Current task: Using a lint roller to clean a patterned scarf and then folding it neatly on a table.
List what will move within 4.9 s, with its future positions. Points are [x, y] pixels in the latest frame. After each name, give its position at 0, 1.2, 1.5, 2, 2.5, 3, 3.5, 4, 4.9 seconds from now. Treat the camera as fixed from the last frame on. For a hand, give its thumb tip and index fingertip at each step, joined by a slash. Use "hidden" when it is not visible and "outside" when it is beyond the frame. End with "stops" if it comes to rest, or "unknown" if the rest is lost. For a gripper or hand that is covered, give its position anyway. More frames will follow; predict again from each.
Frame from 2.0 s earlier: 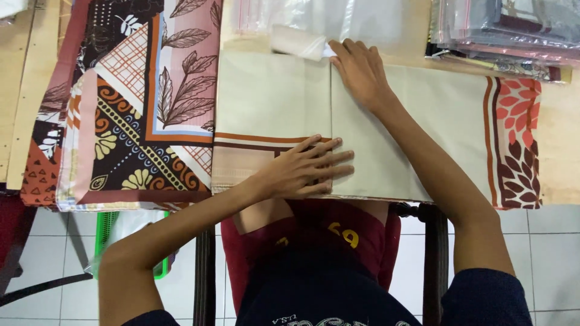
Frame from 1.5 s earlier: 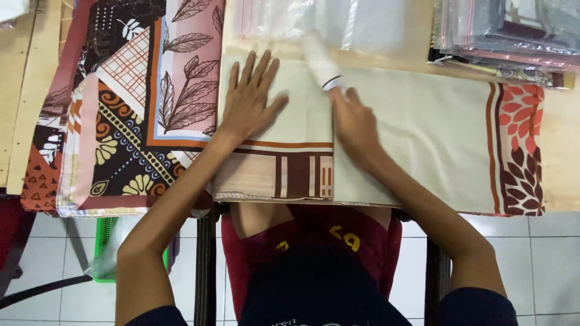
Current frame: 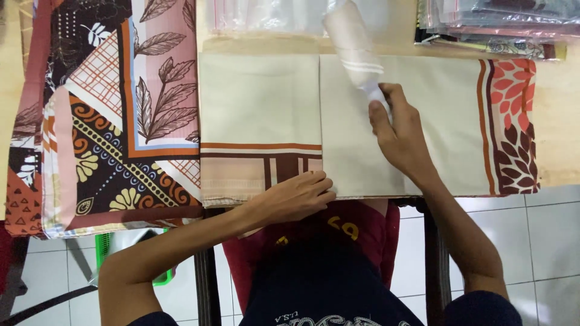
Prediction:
white lint roller: [362, 65] [369, 179] [430, 188] [454, 188] [424, 184] [424, 177] [554, 192] [538, 183] [520, 113]
left hand: [326, 204]/[327, 197] [304, 211]/[326, 191] [321, 208]/[326, 169] [332, 204]/[332, 152] [329, 204]/[332, 153] [323, 203]/[330, 153] [326, 202]/[330, 154] [329, 208]/[332, 153] [333, 156]/[330, 100]
right hand: [376, 100]/[372, 94] [362, 216]/[353, 219] [404, 220]/[395, 224] [438, 223]/[427, 219] [423, 218]/[413, 215] [432, 215]/[420, 212] [525, 231]/[510, 219] [506, 219]/[515, 206] [501, 148]/[514, 137]

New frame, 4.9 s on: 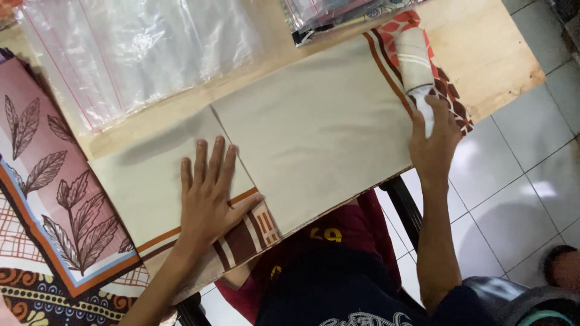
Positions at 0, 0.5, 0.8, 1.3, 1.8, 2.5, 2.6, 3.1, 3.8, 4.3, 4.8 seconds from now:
white lint roller: [417, 74] [368, 117] [422, 104] [455, 108] [358, 154] [296, 122] [272, 134] [412, 45] [375, 63] [331, 115] [410, 63]
left hand: [265, 198]/[235, 146] [265, 199]/[235, 146] [265, 199]/[234, 147] [262, 198]/[234, 147] [262, 199]/[233, 147] [238, 171]/[209, 128] [231, 162]/[205, 118] stops
right hand: [415, 113]/[422, 99] [377, 152]/[380, 136] [416, 147]/[426, 126] [453, 138]/[459, 132] [378, 188]/[378, 169] [323, 160]/[320, 143] [300, 160]/[294, 144] [416, 84]/[420, 64] [386, 103]/[386, 83] [354, 143]/[351, 127] [402, 105]/[412, 88]

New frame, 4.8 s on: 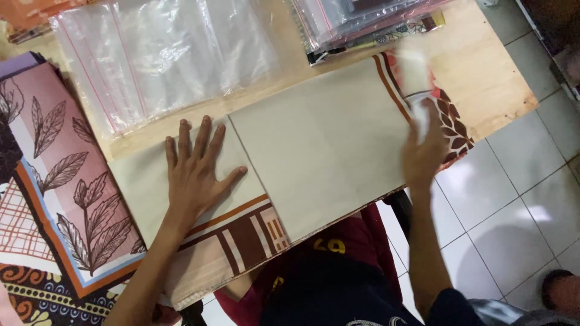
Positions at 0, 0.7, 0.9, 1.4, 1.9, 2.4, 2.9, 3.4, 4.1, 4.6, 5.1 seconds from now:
white lint roller: [417, 83] [289, 124] [266, 134] [279, 160] [381, 92] [354, 107] [402, 88] [421, 80] [258, 171] [328, 124] [255, 134]
left hand: [245, 170]/[223, 125] [245, 170]/[222, 126] [246, 172]/[222, 126] [245, 174]/[221, 128] [246, 173]/[220, 127] [244, 174]/[218, 128] [244, 173]/[218, 126] [245, 174]/[222, 127] [252, 185]/[225, 131] stops
right hand: [409, 122]/[418, 107] [303, 159]/[299, 139] [287, 164]/[281, 145] [300, 190]/[296, 171] [385, 127]/[386, 111] [369, 140]/[367, 122] [405, 129]/[409, 108] [419, 113]/[426, 99] [274, 209]/[263, 202] [330, 158]/[322, 157] [269, 170]/[261, 167]

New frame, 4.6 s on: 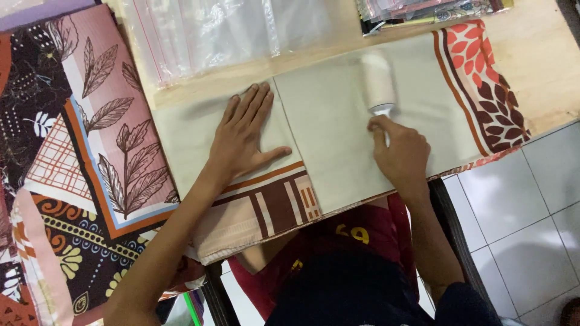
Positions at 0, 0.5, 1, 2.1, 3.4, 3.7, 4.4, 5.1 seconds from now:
white lint roller: [380, 95] [302, 99] [369, 84] [381, 138] [360, 194] [440, 172] [284, 117] [286, 129]
left hand: [294, 151]/[273, 93] [293, 152]/[269, 94] [293, 152]/[271, 95] [294, 151]/[273, 94] [295, 151]/[273, 95] [292, 153]/[271, 100] [333, 233]/[349, 196] [347, 228]/[327, 180]
right hand: [377, 132]/[367, 131] [312, 137]/[302, 134] [366, 128]/[356, 124] [378, 178]/[368, 171] [361, 232]/[352, 225] [431, 206]/[420, 205] [310, 116]/[303, 102] [308, 122]/[300, 107]

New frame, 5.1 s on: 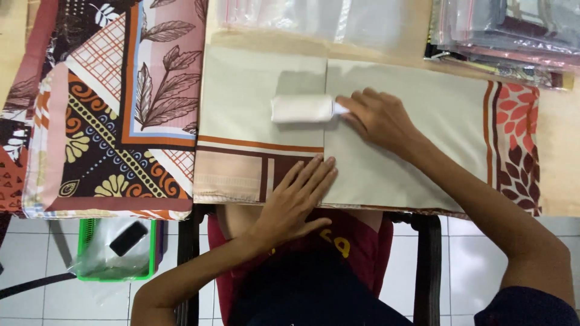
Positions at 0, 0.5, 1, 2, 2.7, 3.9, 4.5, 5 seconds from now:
white lint roller: [319, 109] [313, 41] [231, 64] [241, 162] [307, 17] [305, 24] stops
cream scarf with striped and leaf-patterned border: [367, 138] [367, 138] [367, 138] [367, 138] [367, 138] [337, 145] [319, 149] [339, 157]
left hand: [335, 224]/[338, 170] [326, 228]/[328, 168] [301, 205]/[298, 158] [231, 65]/[233, 63] [218, 165]/[193, 147] [158, 167]/[159, 177] [138, 180]/[133, 194] [225, 202]/[244, 188]
right hand: [342, 112]/[339, 97] [339, 59]/[336, 43] [265, 73]/[259, 62] [278, 159]/[268, 153] [331, 26]/[329, 13] [176, 42]/[171, 56] [170, 50]/[152, 55] unknown

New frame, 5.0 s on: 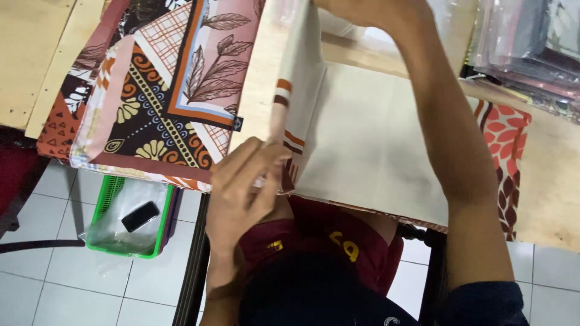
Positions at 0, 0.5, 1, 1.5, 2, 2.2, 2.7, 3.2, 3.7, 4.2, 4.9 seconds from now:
cream scarf with striped and leaf-patterned border: [381, 140] [409, 136] [408, 145] [408, 145] [410, 148] [410, 146] [415, 145] stops
left hand: [275, 161]/[291, 154] [392, 176]/[419, 181] [413, 205]/[428, 204] [411, 210]/[426, 208] [412, 217]/[424, 213] [414, 218]/[425, 213] [371, 224]/[398, 186] [363, 231]/[394, 200] [349, 224]/[385, 199] [323, 140]/[310, 108] [293, 129]/[295, 105]

